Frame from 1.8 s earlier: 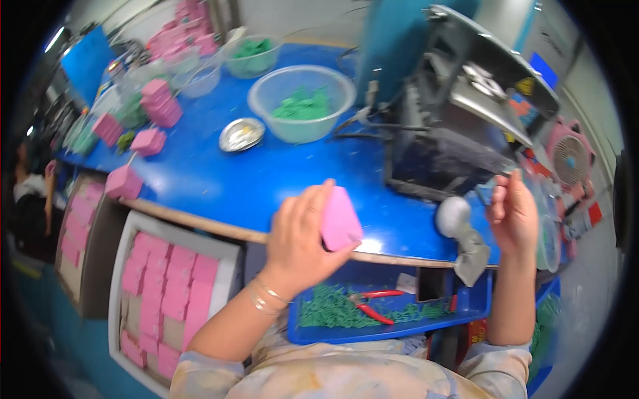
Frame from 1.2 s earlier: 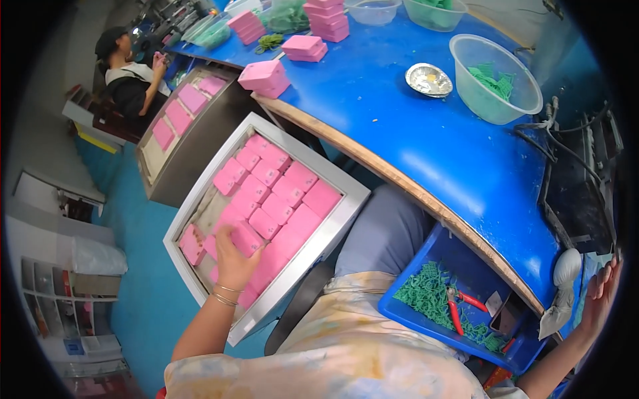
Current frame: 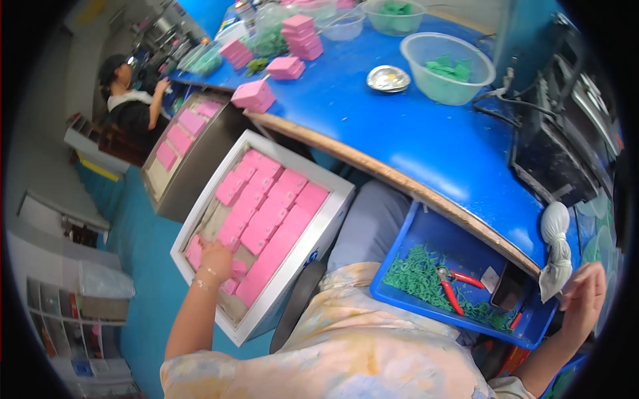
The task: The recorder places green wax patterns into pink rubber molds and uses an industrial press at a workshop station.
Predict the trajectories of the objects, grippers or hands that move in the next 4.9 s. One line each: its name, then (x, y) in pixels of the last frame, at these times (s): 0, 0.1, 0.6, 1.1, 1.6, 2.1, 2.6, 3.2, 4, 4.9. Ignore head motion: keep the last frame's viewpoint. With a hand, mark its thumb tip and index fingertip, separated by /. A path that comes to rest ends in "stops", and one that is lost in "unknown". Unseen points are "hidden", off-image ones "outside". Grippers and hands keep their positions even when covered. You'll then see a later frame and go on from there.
pink rubber mold with round hole: hidden hidden (422, 271) (404, 270) (407, 268) (433, 281) (410, 259) (403, 278) (437, 268) (433, 277)
pink mold plug with yellow tip: hidden hidden (462, 284) (465, 278) (529, 229) stops
green wax ring pattern: hidden hidden hidden hidden (441, 266) (467, 279) (435, 244) (426, 278) hidden (453, 277)
left hand: (226, 268)/(227, 254) (233, 261)/(232, 241) (451, 301)/(474, 267) (440, 299)/(457, 259) (430, 277)/(441, 240) (435, 304)/(451, 233) (426, 220)/(447, 232) (412, 228)/(440, 252) (442, 297)/(452, 262) (444, 267)/(450, 250)
right hand: (590, 272)/(580, 280) (558, 286)/(552, 295) (436, 296)/(446, 271) (458, 277)/(442, 297) (524, 244)/(498, 243) (480, 275)/(466, 268) (429, 325)/(434, 309) (435, 302)/(439, 286) (429, 302)/(441, 294) (456, 289)/(468, 267)

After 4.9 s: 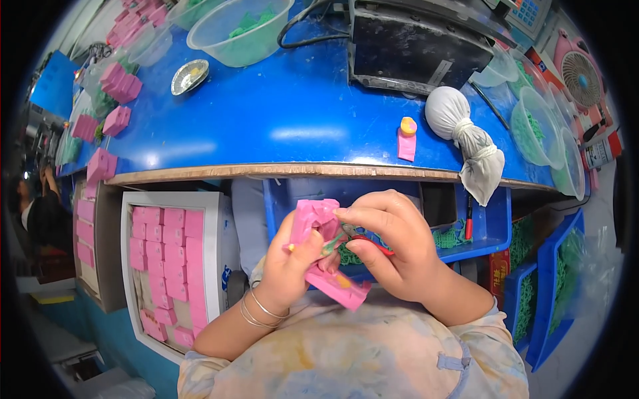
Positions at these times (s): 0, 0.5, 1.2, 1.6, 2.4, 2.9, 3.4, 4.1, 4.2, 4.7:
pink rubber mold with round hole: (321, 247) (329, 252) (329, 239) (311, 124) stops
green wax ring pattern: (337, 240) (330, 252) (361, 219) (378, 199) (356, 276) (359, 264) (349, 268) stops
small yellow mold insert: (292, 247) (297, 250) (329, 237) hidden hidden hidden hidden hidden hidden hidden
left hand: (321, 235)/(326, 208) (318, 233)/(336, 214) (330, 244)/(326, 205) (311, 140)/(289, 98) (353, 258)/(368, 253) (356, 268)/(356, 244) (351, 281)/(348, 259) (353, 275)/(348, 259) (353, 275)/(346, 261) (354, 277)/(341, 251)
right hand: (346, 254)/(341, 225) (347, 260)/(343, 248) (378, 260)/(373, 244) (400, 216)/(380, 186) (362, 233)/(355, 214) (364, 264)/(366, 253) (353, 267)/(355, 256) stops

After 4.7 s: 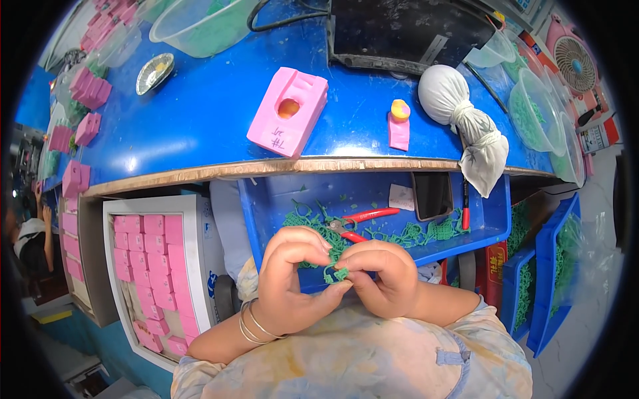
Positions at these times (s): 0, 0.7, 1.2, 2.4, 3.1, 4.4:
green wax ring pattern: (336, 273) (314, 263) (334, 265) (333, 262) (335, 263) (342, 267)
white cloth powder pouch: (464, 121) (464, 121) (468, 113) (426, 121) stops
wooden-handled craft knife: hidden hidden hidden (457, 117) (467, 293) (407, 293)
left hand: (347, 283)/(330, 257) (320, 271)/(324, 247) (333, 271)/(339, 252) (343, 273)/(344, 247) stops
right hand: (343, 272)/(343, 263) (496, 180)/(504, 171) (464, 139)/(483, 106) (470, 179)/(474, 145) (431, 278)/(432, 259) (363, 294)/(370, 275)

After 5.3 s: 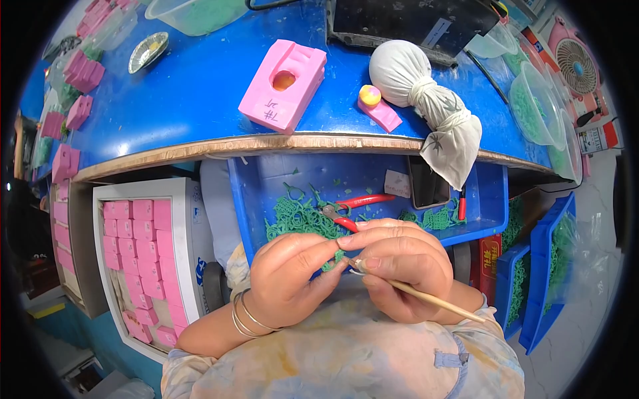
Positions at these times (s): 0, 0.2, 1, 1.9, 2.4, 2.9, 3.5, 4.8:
wooden-handled craft knife: (412, 291) (409, 294) (420, 280) (419, 281) (411, 282) (409, 281) (413, 279) (404, 290)
right hand: (353, 279)/(366, 265) (351, 280)/(361, 266) (361, 271)/(372, 259) (359, 264)/(370, 251) (353, 265)/(366, 254) (354, 266)/(363, 256) (362, 264)/(364, 251) (351, 267)/(358, 257)

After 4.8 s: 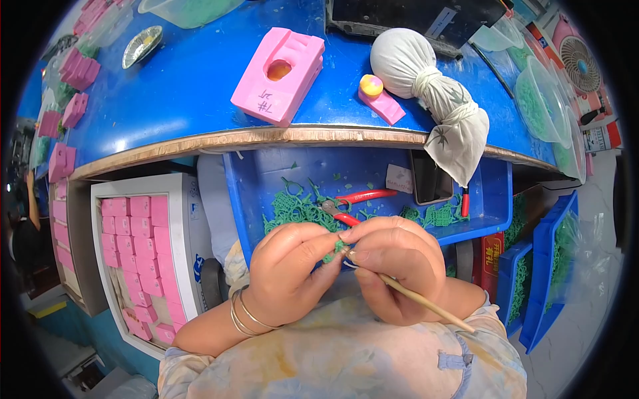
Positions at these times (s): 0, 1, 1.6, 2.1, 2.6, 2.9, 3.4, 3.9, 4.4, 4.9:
green wax ring pattern: (336, 248) (357, 251) (346, 259) (343, 259) (346, 259) (344, 258) (339, 251) (341, 250) (336, 247) (334, 244)
wooden-handled craft knife: (406, 291) (406, 253) (401, 250) (418, 300) (408, 301) (407, 299) (416, 297) (394, 308) (388, 306) (382, 303)
left hand: (336, 256)/(338, 240) (327, 256)/(316, 230) (330, 274)/(334, 245) (332, 263)/(328, 244) (331, 263)/(328, 241) (329, 268)/(331, 241) (328, 264)/(320, 241) (336, 268)/(315, 241) (334, 265)/(312, 240) (332, 262)/(312, 237)
right hand: (351, 266)/(359, 257) (364, 252)/(374, 240) (367, 258)/(367, 240) (386, 294)/(385, 285) (375, 287)/(371, 279) (372, 286)/(370, 279) (386, 285)/(384, 280) (370, 297)/(360, 284) (368, 291)/(356, 281) (363, 297)/(350, 281)

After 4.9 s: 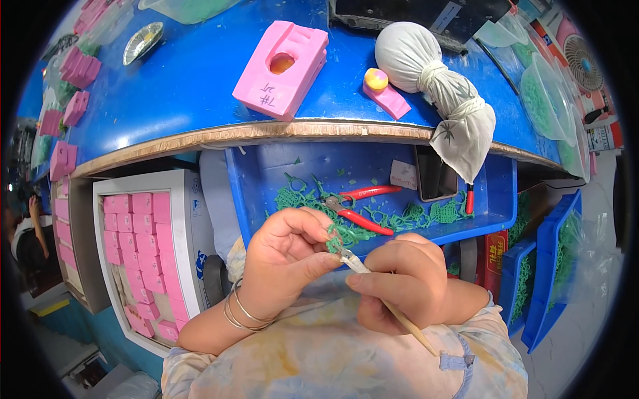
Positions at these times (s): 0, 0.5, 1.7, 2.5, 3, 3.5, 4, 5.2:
pink rubber mold with round hole: (281, 70) (281, 70) (281, 70) (281, 70) (281, 70) (281, 70) (278, 65) (267, 250)
green wax ring pattern: (337, 240) (339, 239) (338, 233) (307, 233) (300, 254) hidden hidden hidden
wooden-handled craft knife: (385, 301) (388, 303) (426, 214) (337, 181) (360, 211) (367, 215) (379, 243) hidden
left hand: (336, 259)/(315, 233) (336, 255)/(316, 231) (329, 253)/(322, 228) (277, 238)/(305, 234) (266, 256)/(293, 254) (296, 221)/(300, 233) (298, 95)/(252, 49) (182, 174)/(290, 194)
right hand: (366, 294)/(354, 278) (366, 291)/(354, 280) (421, 250)/(418, 169) (359, 210)/(347, 173) (333, 256)/(317, 233) (581, 122)/(579, 130) (459, 241)/(485, 236) (310, 225)/(318, 212)

